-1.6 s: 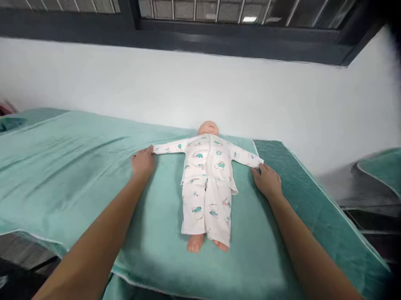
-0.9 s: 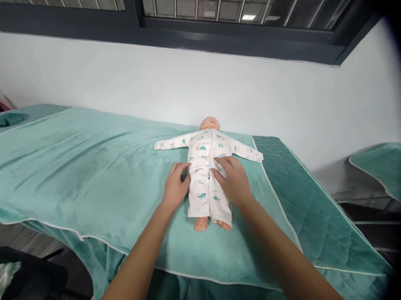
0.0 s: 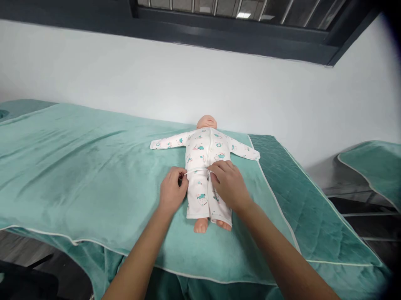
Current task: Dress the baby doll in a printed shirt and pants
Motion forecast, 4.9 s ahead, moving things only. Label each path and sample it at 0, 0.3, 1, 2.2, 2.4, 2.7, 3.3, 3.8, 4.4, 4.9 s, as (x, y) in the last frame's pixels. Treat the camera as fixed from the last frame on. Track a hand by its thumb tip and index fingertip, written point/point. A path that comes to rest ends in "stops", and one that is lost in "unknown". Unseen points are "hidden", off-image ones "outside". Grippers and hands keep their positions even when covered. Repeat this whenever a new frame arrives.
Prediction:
left hand: (184, 177)/(187, 175) (182, 186)/(185, 185) (182, 222)/(187, 222) (208, 233)/(214, 227) (196, 235)/(195, 220) (191, 227)/(187, 213) (182, 227)/(184, 226) (175, 205)/(174, 199) (199, 143)/(193, 143) (203, 139)/(196, 138)
right hand: (213, 172)/(208, 170) (220, 214)/(210, 204) (212, 223)/(206, 225) (238, 236)/(235, 235) (240, 238)/(240, 228) (221, 233)/(213, 221) (214, 228)/(207, 227) (238, 207)/(239, 195) (228, 146)/(227, 152) (230, 143)/(231, 146)

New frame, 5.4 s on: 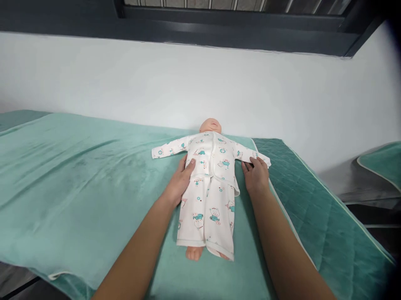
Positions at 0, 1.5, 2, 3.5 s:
white printed baby shirt: (212, 156) (208, 161) (207, 161) (215, 165)
white printed baby pants: (207, 214) (207, 214) (207, 214) (206, 202)
left hand: (193, 157)/(191, 153) (180, 185)/(180, 184) (179, 186)/(179, 184) (199, 260)/(191, 247)
right hand: (250, 158)/(257, 156) (240, 191)/(240, 186) (216, 185)/(209, 181) (214, 255)/(210, 262)

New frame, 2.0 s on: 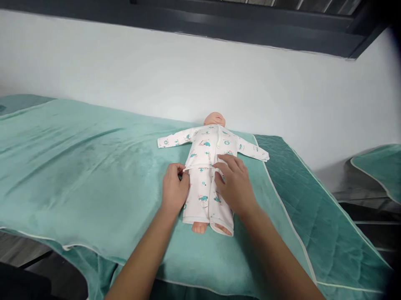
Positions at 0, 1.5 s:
white printed baby shirt: (213, 148) (220, 152)
white printed baby pants: (207, 199) (208, 188)
left hand: (184, 171)/(185, 170) (202, 233)/(196, 223)
right hand: (219, 172)/(213, 168) (217, 227)/(213, 232)

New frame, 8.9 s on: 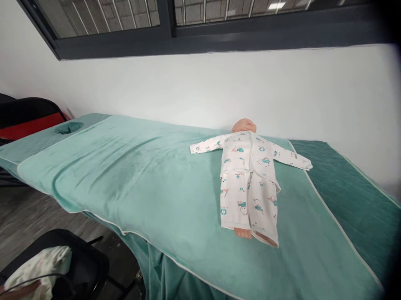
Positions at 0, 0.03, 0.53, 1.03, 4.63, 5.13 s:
cream patterned baby garment: hidden hidden hidden (161, 268) (345, 224) (345, 224)

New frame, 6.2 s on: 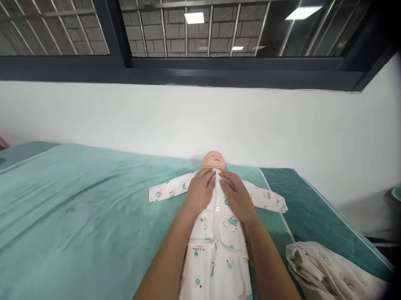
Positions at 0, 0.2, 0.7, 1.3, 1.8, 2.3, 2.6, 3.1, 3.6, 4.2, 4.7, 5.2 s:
left hand: (214, 177)/(219, 173) (215, 177)/(217, 172) (215, 178)/(219, 172) (215, 179)/(222, 174) (216, 193)/(221, 187) (216, 190)/(222, 187) (216, 189)/(220, 186) (216, 189)/(221, 186) (218, 190)/(220, 188) (219, 198)/(225, 196) (218, 214)/(220, 215) (219, 214)/(219, 216)
right hand: (223, 181)/(219, 175) (222, 180)/(219, 174) (221, 181)/(217, 174) (223, 180)/(222, 171) (228, 199)/(223, 194) (227, 199)/(220, 195) (226, 199)/(218, 194) (228, 199)/(219, 193) (227, 199)/(219, 192) (234, 197)/(232, 199) (224, 211)/(223, 210) (224, 212)/(223, 214)

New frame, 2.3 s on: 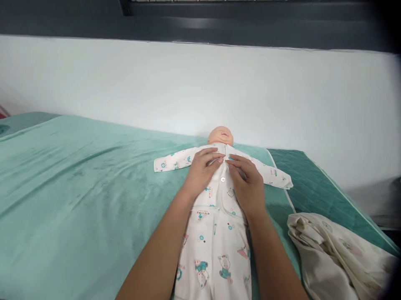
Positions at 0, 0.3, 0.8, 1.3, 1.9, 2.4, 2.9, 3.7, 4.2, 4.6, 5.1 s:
white printed baby shirt: (222, 178) (222, 178) (221, 177) (222, 177) (222, 177) (221, 178) (222, 178) (221, 178) (222, 173) (219, 171) (218, 170)
left hand: (222, 159)/(227, 157) (222, 158)/(226, 156) (222, 159)/(227, 156) (223, 160)/(226, 158) (224, 166)/(231, 164) (223, 180)/(224, 181) (223, 179)/(224, 182) (227, 181)/(223, 178) (200, 155)/(199, 156) (202, 156)/(199, 162) (192, 155)/(199, 150)
right hand: (232, 167)/(226, 164) (231, 167)/(223, 162) (234, 167)/(224, 161) (232, 167)/(224, 161) (241, 165)/(238, 168) (228, 178)/(227, 178) (228, 178)/(227, 181) (224, 178)/(225, 179) (256, 163)/(252, 164) (243, 164)/(242, 164) (246, 162)/(246, 152)

